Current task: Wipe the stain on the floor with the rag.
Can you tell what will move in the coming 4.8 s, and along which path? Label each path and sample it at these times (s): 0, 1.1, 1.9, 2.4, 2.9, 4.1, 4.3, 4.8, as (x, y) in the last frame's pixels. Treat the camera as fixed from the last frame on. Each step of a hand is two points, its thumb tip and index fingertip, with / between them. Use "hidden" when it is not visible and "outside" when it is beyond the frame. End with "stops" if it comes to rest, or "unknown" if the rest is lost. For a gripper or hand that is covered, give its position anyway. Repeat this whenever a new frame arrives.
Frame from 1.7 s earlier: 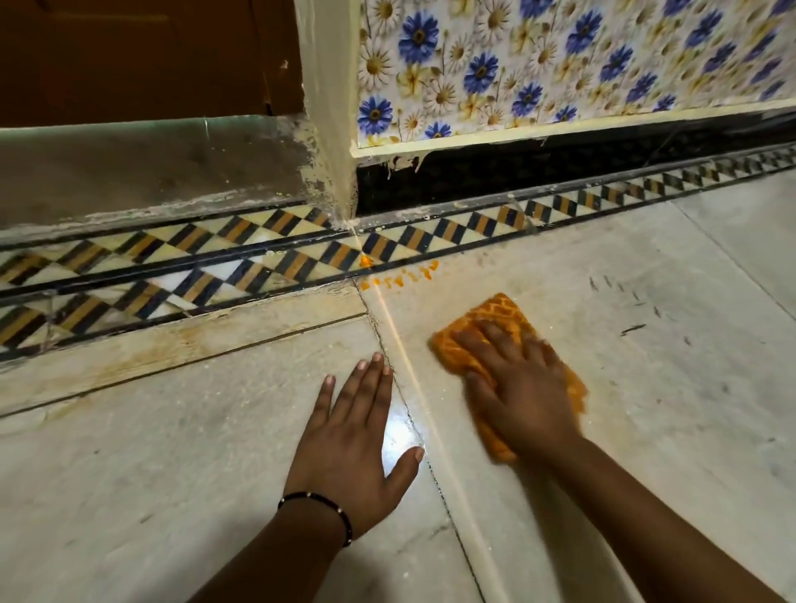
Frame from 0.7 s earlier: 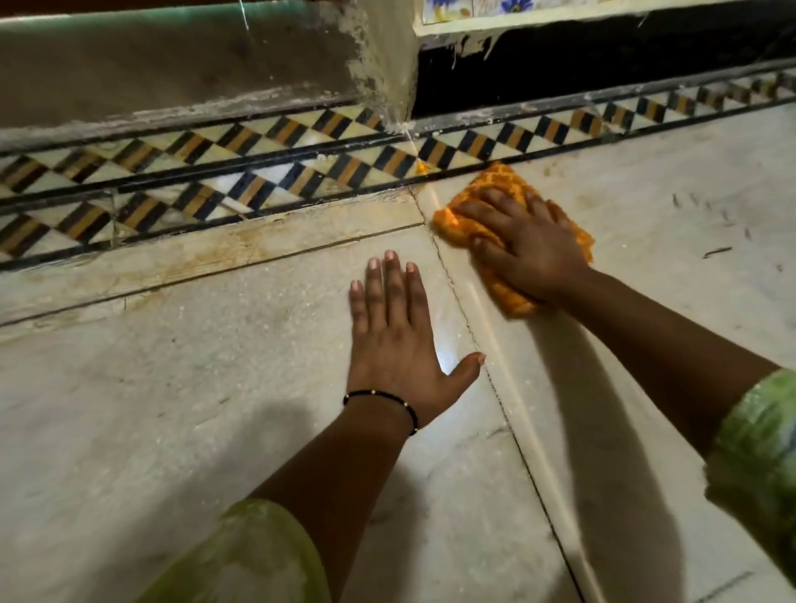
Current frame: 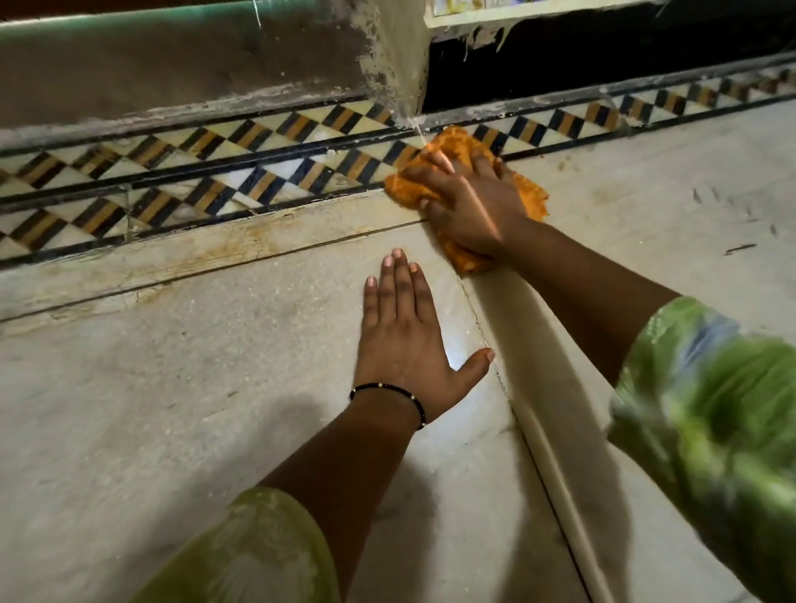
orange patterned rag: (464, 193) (554, 248) (555, 280) (570, 360) (526, 350) (649, 385) (490, 454) (320, 408)
left hand: (489, 337)/(407, 254) (491, 339)/(407, 255) (491, 341)/(409, 255) (463, 365)/(392, 269) (402, 431)/(322, 335) (406, 439)/(321, 333) (383, 463)/(306, 343) outside/(181, 452)
right hand: (419, 198)/(409, 160) (521, 256)/(508, 206) (508, 296)/(495, 247) (525, 390)/(501, 324) (478, 362)/(465, 302) (581, 349)/(614, 304) (428, 490)/(419, 411) (260, 466)/(235, 396)

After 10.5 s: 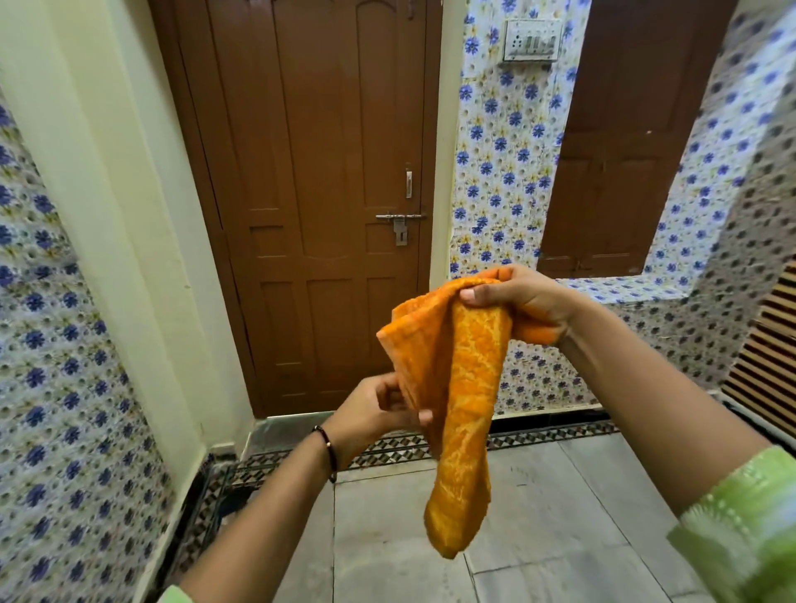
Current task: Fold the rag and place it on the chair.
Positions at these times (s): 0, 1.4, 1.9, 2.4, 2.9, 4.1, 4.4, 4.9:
orange patterned rag: (458, 392) (396, 420) (407, 418) (511, 491) outside outside outside outside
left hand: (440, 416)/(431, 390) (361, 377)/(369, 350) (363, 396)/(361, 385) (470, 398)/(477, 411) outside outside outside outside
right hand: (454, 305)/(456, 300) (432, 392)/(425, 363) (449, 399)/(453, 378) (536, 494)/(532, 466) outside outside outside outside

